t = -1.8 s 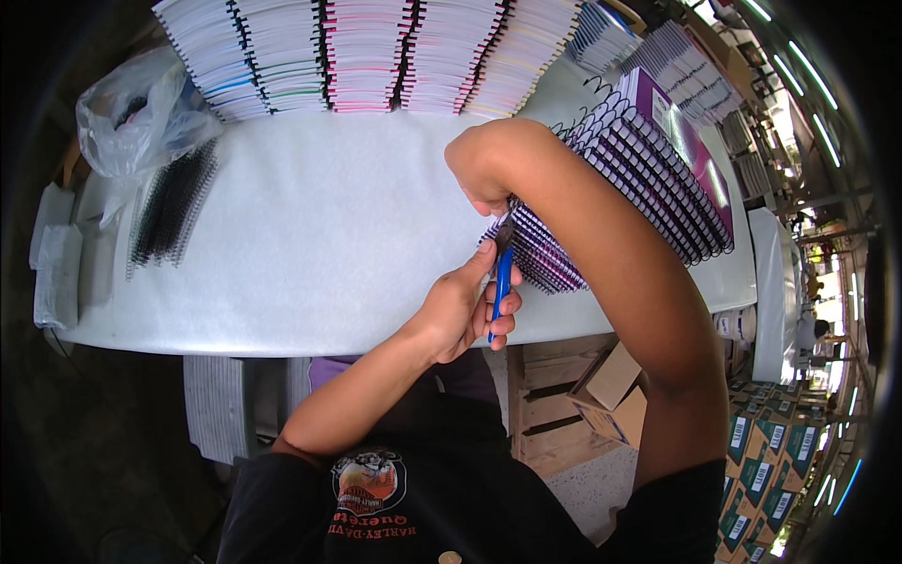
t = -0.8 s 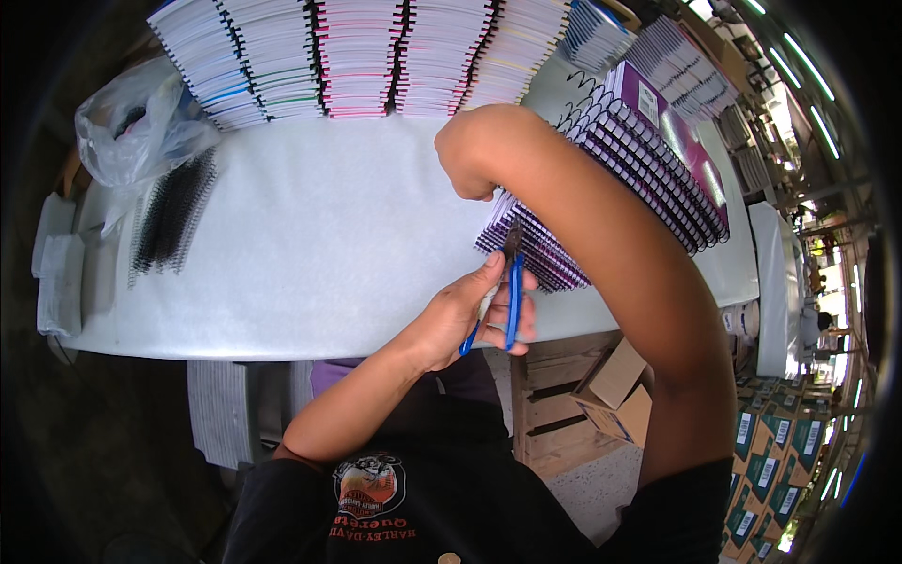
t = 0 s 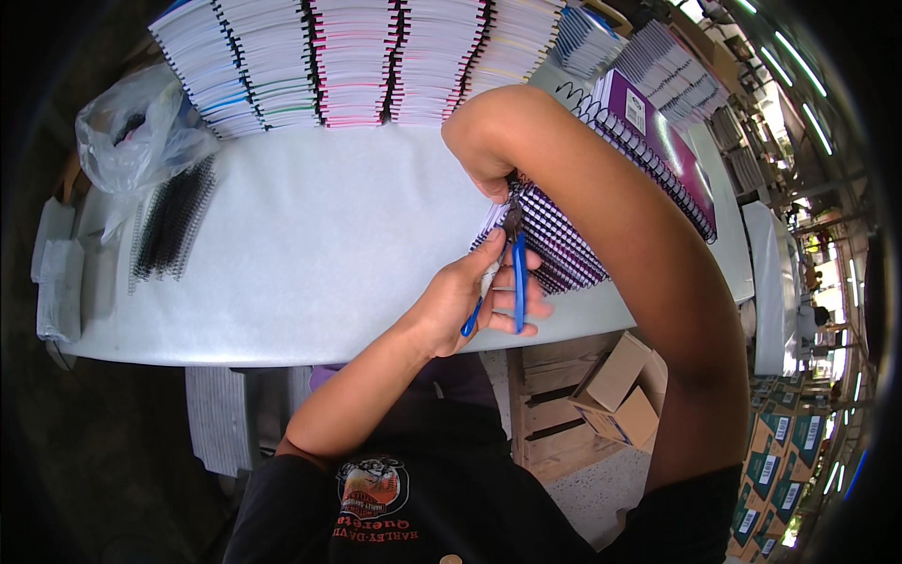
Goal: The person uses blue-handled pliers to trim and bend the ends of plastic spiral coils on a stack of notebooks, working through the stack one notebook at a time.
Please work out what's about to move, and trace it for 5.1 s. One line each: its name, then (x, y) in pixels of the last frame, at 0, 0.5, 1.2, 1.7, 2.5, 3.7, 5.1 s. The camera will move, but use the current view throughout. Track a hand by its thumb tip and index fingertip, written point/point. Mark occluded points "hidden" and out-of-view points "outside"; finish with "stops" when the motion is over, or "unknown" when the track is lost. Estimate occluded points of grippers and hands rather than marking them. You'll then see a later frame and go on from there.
blue-handled pliers: (510, 250) (508, 246) (520, 250) (524, 238) (531, 244) (539, 233) (560, 216)
left hand: (487, 226)/(535, 263) (474, 222)/(533, 256) (493, 223)/(544, 265) (499, 214)/(552, 250) (501, 223)/(554, 267) (503, 211)/(557, 256) (503, 174)/(582, 222)
right hand: (513, 190)/(503, 179) (506, 184)/(493, 179) (519, 192)/(506, 168) (524, 183)/(508, 170) (521, 160)/(510, 151) (534, 173)/(524, 151) (510, 140)/(499, 123)

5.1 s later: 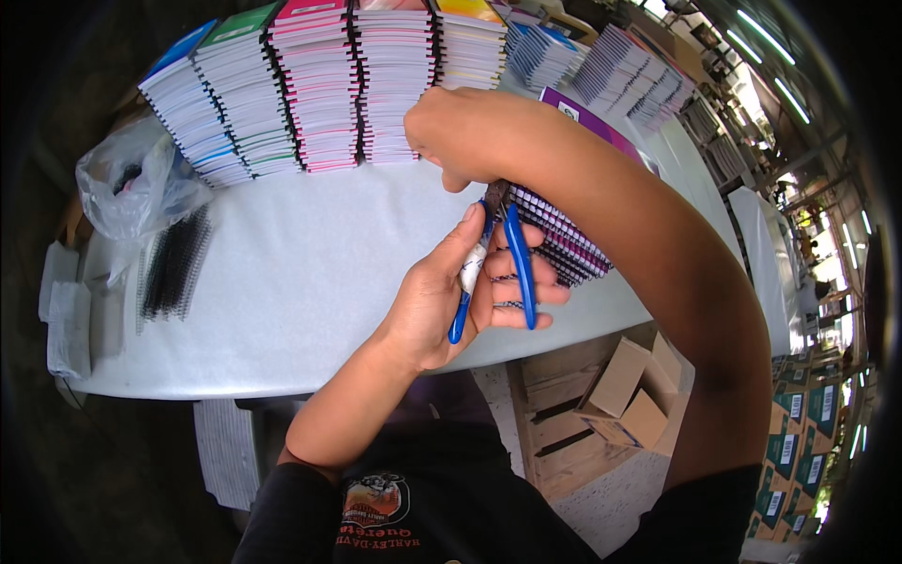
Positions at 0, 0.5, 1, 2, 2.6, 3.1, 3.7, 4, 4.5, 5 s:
blue-handled pliers: (498, 233) (512, 221) (526, 222) (522, 223) (528, 220) (298, 230) stops
bunch of black coil clippings: hidden (471, 172) (454, 155) (440, 86) (438, 75) (524, 191) (420, 310) (423, 297) (381, 308) (195, 250)
left hand: (458, 202)/(534, 236) (476, 190)/(546, 227) (484, 194)/(562, 229) (477, 188)/(551, 230) (464, 188)/(545, 228) (302, 248)/(279, 229) (408, 235)/(418, 226) (372, 286)/(400, 286) (361, 293)/(385, 282) (163, 235)/(179, 219)
right hand: (468, 170)/(457, 157) (451, 166)/(451, 145) (428, 153)/(447, 136) (409, 131)/(429, 118) (404, 114)/(427, 103) (454, 208)/(482, 205) (394, 309)/(405, 309) (396, 286)/(407, 285) (387, 326)/(372, 270) (410, 317)/(414, 283)

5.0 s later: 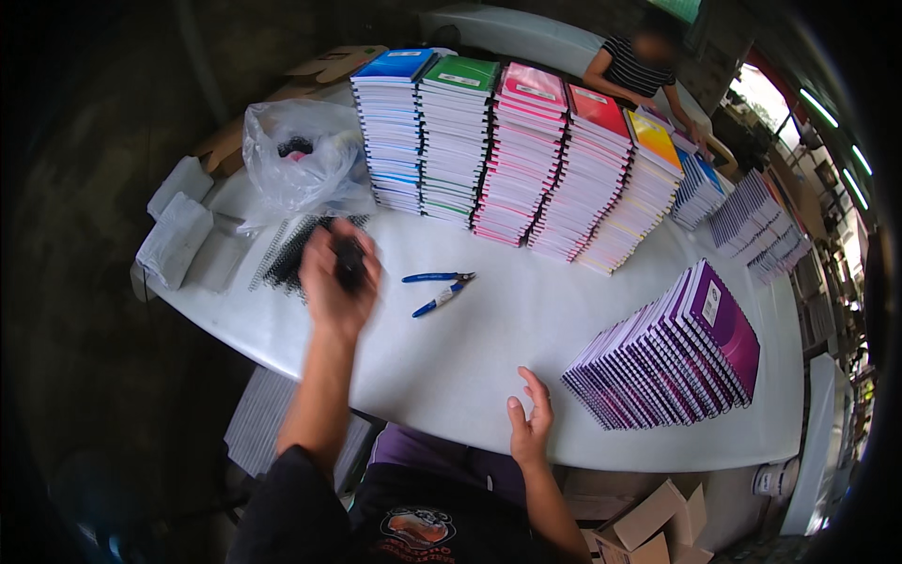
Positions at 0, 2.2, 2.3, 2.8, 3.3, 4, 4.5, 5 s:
blue-handled pliers: (448, 285) (641, 370) (645, 382) (641, 381) (629, 372) (620, 377) (612, 362) (611, 368)
left hand: (319, 232)/(341, 226) (626, 376)/(638, 364) (606, 356)/(656, 385) (614, 377)/(638, 387) (609, 373)/(623, 377) (594, 364)/(624, 388) (610, 373)/(599, 358) (590, 357)/(616, 377)
right hand: (512, 399)/(526, 371) (683, 339)/(698, 324) (685, 339)/(701, 325) (676, 348)/(700, 326) (672, 358)/(705, 318) stops

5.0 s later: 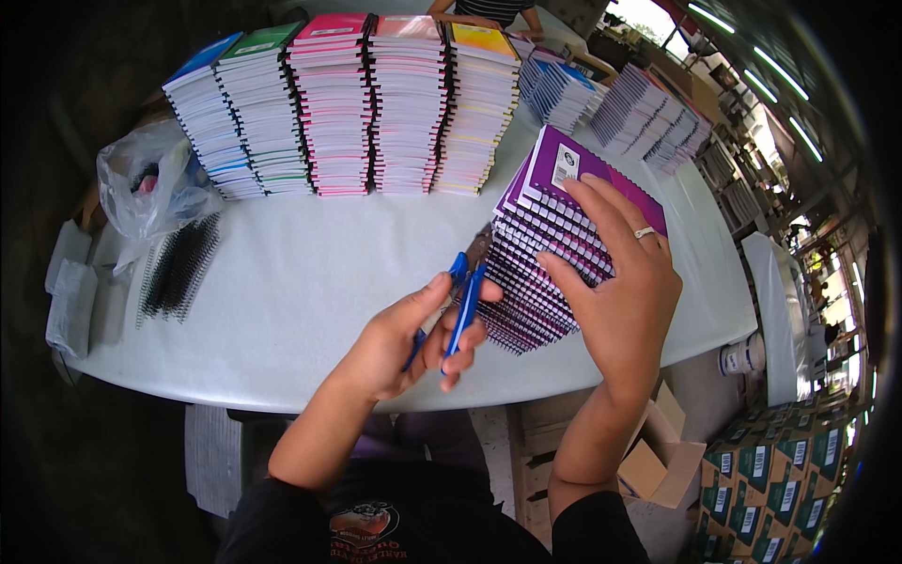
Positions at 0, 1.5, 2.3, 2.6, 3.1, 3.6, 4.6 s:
blue-handled pliers: (467, 278) (470, 297) (473, 298) (470, 293) (466, 297) (462, 303) (458, 300)
left hand: (441, 274)/(497, 292) (437, 280)/(506, 308) (453, 296)/(497, 307) (459, 299)/(485, 309) (474, 314)/(467, 294) (436, 310)/(488, 320) (452, 311)/(478, 317)
right hand: (557, 257)/(576, 186) (553, 269)/(562, 177) (544, 281)/(551, 175) (549, 280)/(559, 175) (540, 283)/(553, 176) unknown

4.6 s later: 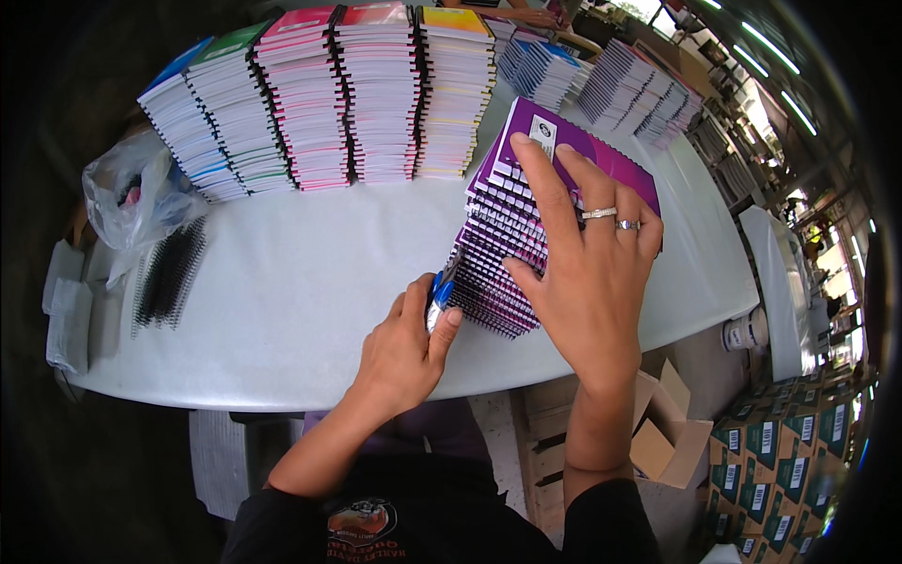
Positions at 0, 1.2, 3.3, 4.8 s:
blue-handled pliers: (443, 286) (437, 306) (428, 316) (429, 318)
left hand: (435, 298)/(465, 303) (419, 303)/(464, 314) (427, 322)/(441, 326) (432, 330)/(421, 328)

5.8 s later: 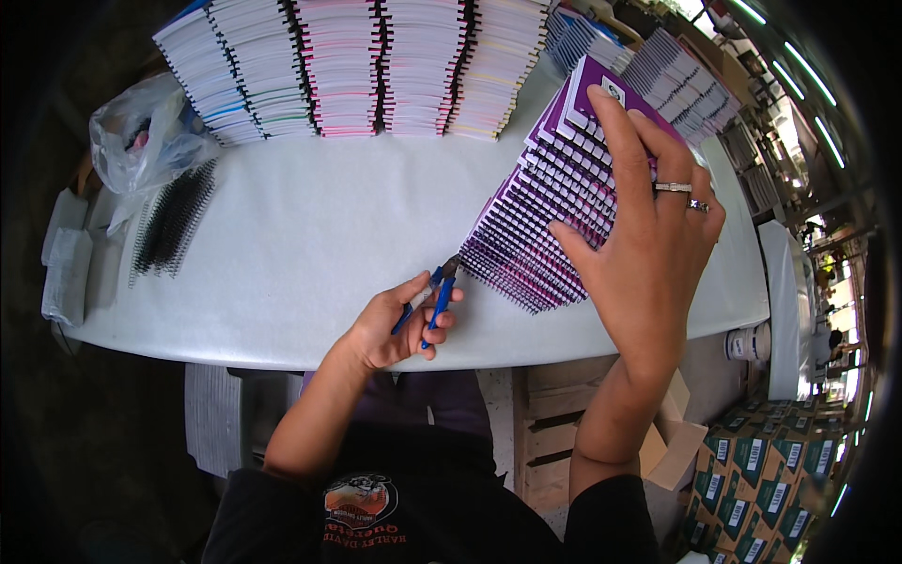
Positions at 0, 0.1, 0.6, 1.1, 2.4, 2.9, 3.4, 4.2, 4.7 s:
blue-handled pliers: (438, 285) (445, 277) (444, 288) (444, 290) (446, 294) (435, 291) (443, 293) (313, 213) (313, 213)
left hand: (428, 272)/(464, 301) (436, 278)/(455, 305) (428, 271)/(469, 295) (427, 272)/(468, 300) (434, 274)/(463, 309) (415, 269)/(453, 302) (433, 279)/(443, 301) (376, 267)/(364, 220) (463, 294)/(435, 222)
right hand: (578, 225)/(594, 105) (579, 223)/(594, 104) (581, 222)/(595, 106) (580, 220)/(591, 105) (578, 214)/(586, 104) (575, 215)/(587, 100) (576, 217)/(590, 102) (625, 278)/(683, 248) (545, 279)/(592, 260)

